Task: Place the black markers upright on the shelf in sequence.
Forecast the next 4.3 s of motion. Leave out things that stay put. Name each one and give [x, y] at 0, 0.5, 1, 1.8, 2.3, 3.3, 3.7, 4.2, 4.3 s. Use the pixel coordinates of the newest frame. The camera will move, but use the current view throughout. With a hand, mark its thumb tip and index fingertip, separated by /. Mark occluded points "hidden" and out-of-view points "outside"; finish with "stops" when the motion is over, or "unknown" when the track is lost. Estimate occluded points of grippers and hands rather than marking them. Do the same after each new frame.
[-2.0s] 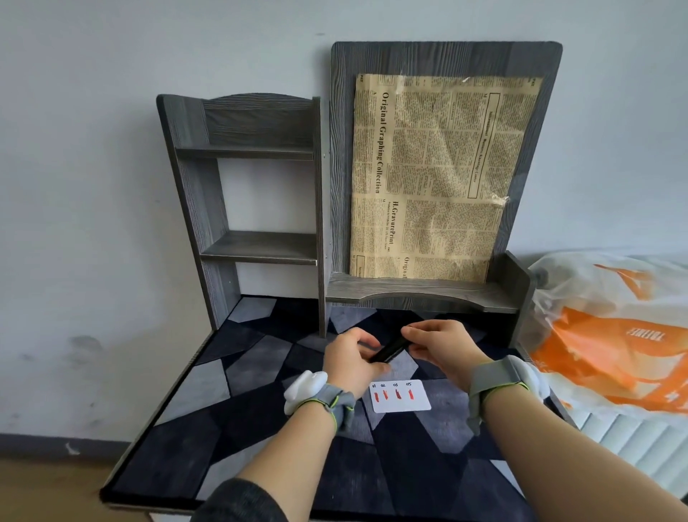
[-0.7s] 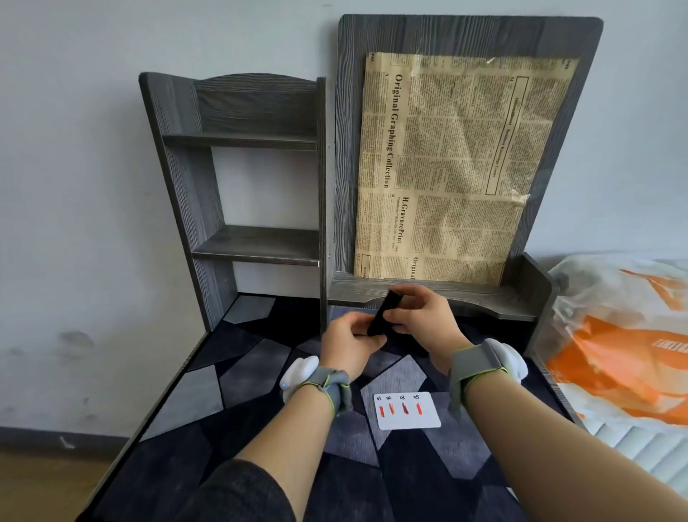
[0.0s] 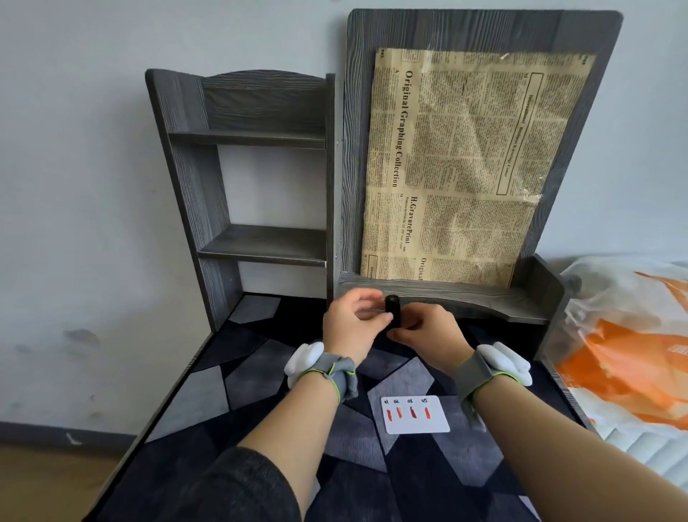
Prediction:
black marker: [392, 313] [369, 271] [364, 268] stops
black marker: hidden hidden hidden [443, 346] [434, 325] [416, 281] [397, 267] stops
left hand: [388, 318]/[385, 297] [361, 346]/[374, 345] [363, 345]/[374, 344] [362, 361]/[382, 362] [358, 352]/[375, 359] [367, 349]/[381, 343] [377, 340]/[383, 337] [377, 344]/[383, 340] [375, 349]/[384, 344]
right hand: [388, 332]/[393, 324] [364, 280]/[372, 273] [371, 274]/[379, 269] [457, 343]/[431, 328] [422, 339]/[434, 333] [409, 286]/[421, 277] [394, 270]/[403, 259] [411, 269]/[420, 266] [429, 276]/[432, 275]

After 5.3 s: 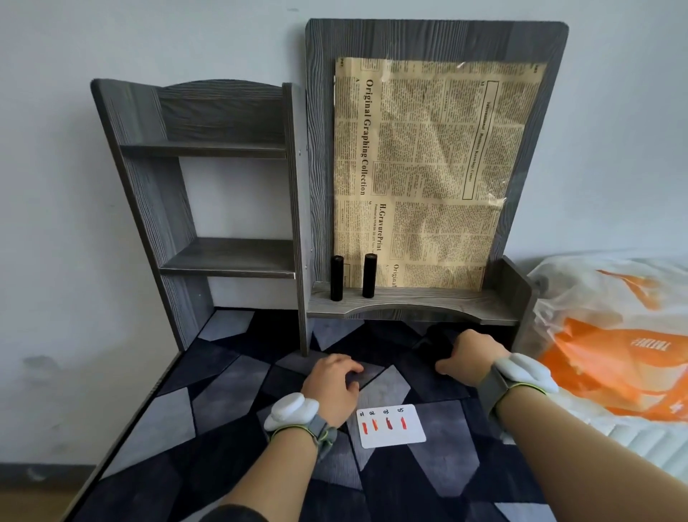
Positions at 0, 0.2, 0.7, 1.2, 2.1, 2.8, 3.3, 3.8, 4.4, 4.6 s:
black marker: hidden hidden [420, 292] [407, 275] stops
black marker: hidden hidden [443, 346] [443, 346] [443, 346] [443, 346] [440, 338] [437, 329] [427, 274] [428, 276]
left hand: [355, 374]/[363, 360] [356, 377]/[364, 359] [356, 372]/[363, 359] [352, 359]/[362, 354] [352, 359]/[360, 354] [348, 367]/[360, 357] [345, 360]/[359, 360] [353, 366]/[360, 357] [359, 355]/[365, 348] [359, 353]/[365, 349]
right hand: [435, 367]/[454, 366] [430, 347]/[449, 348] [418, 288]/[423, 278] [405, 271]/[409, 260] [403, 271]/[410, 263] [442, 337]/[457, 342] [440, 353]/[455, 348] [432, 321]/[442, 316] [422, 265]/[430, 259] [423, 268]/[429, 263]

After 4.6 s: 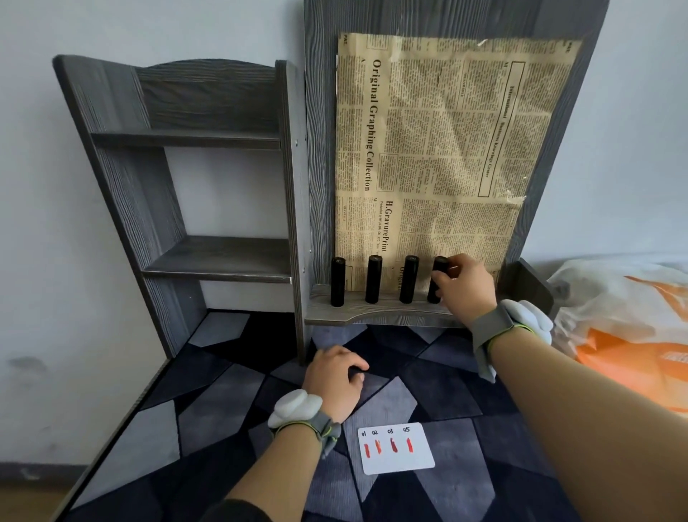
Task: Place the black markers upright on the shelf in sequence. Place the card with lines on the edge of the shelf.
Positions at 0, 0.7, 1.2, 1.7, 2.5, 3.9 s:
white card with red lines: [396, 448] [396, 448] [393, 446] [400, 455] [481, 312] [476, 310]
left hand: [361, 364]/[368, 358] [358, 384]/[366, 382] [383, 478]/[372, 412] [384, 477]/[376, 413] [390, 409]/[374, 391] [379, 395]/[371, 392]
right hand: [432, 272]/[439, 266] [437, 325]/[436, 321] [421, 473]/[407, 413] [439, 444]/[435, 443] [502, 324]/[503, 320] [492, 308]/[491, 311]

